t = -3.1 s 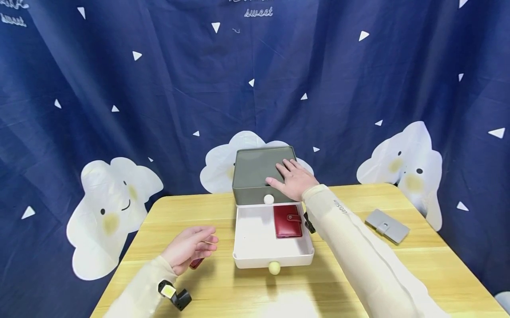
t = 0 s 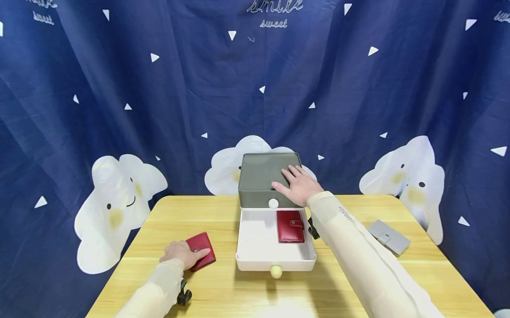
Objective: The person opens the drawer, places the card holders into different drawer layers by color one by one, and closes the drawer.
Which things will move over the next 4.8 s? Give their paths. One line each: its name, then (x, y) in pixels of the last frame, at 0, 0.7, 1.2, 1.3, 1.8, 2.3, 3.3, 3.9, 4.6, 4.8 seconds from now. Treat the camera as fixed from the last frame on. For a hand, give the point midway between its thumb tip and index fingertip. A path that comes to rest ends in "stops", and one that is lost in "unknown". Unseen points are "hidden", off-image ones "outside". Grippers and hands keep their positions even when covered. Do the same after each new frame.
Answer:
red card holder: (201, 251) (205, 248) (204, 247) (204, 247) (202, 245) (202, 236) (230, 227) (247, 227) (263, 227) (265, 228)
left hand: (194, 253) (199, 253) (197, 247) (197, 246) (190, 241) (190, 231) (219, 220) (238, 218) (255, 217) (257, 217)

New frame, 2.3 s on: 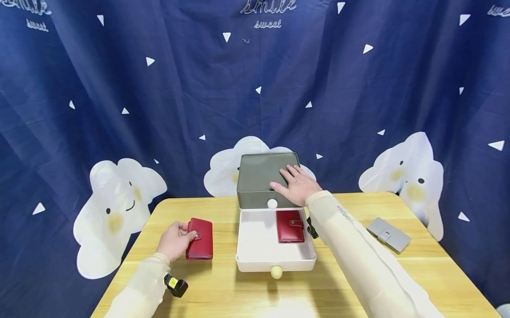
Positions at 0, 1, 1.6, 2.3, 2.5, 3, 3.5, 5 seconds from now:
red card holder: (200, 238) (228, 229) (245, 229) (261, 228) (263, 229) (265, 232) (263, 234) (262, 239)
left hand: (189, 233) (218, 222) (236, 219) (253, 218) (255, 218) (258, 223) (254, 223) (258, 217)

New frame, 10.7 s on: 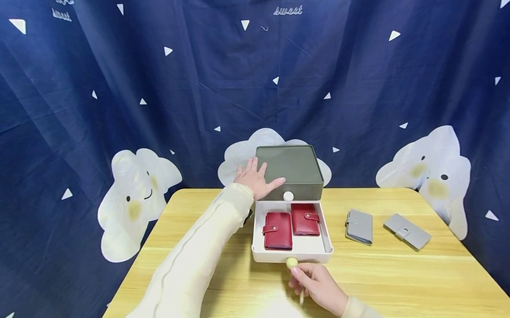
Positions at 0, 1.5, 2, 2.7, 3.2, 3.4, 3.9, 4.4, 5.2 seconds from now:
white drawer with yellow knob: (292, 233) (291, 226) (290, 220) (288, 211) stops
right hand: (290, 276) (286, 253) (286, 238) (283, 221) (284, 218) (287, 222) (288, 231) (283, 228) (282, 228)

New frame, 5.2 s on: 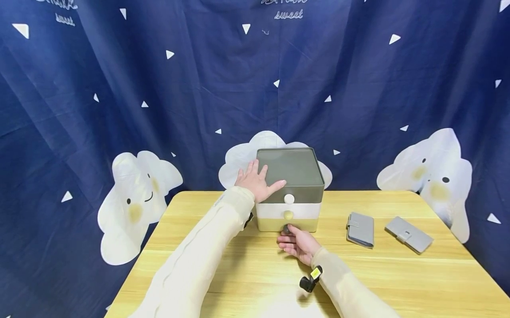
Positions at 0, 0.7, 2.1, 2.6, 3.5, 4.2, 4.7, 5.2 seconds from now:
yellow drawer with dark knob: (288, 225) (287, 234) (289, 248) stops
right hand: (283, 231) (282, 247) (284, 280) (285, 282) (296, 283) (338, 274) (363, 244) (376, 232)

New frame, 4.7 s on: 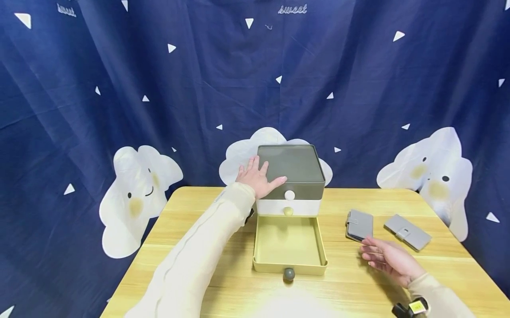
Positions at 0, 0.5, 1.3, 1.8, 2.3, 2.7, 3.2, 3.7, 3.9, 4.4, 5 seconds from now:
gray card holder: (360, 226) (360, 226) (360, 226) (359, 226) (359, 226) (357, 226) (358, 228) (354, 225) (352, 223) (343, 225) (324, 235)
right hand: (363, 241) (375, 229) (370, 226) (367, 228) (365, 231) (363, 230) (366, 231) (359, 228) (359, 226) (352, 229) (333, 239)

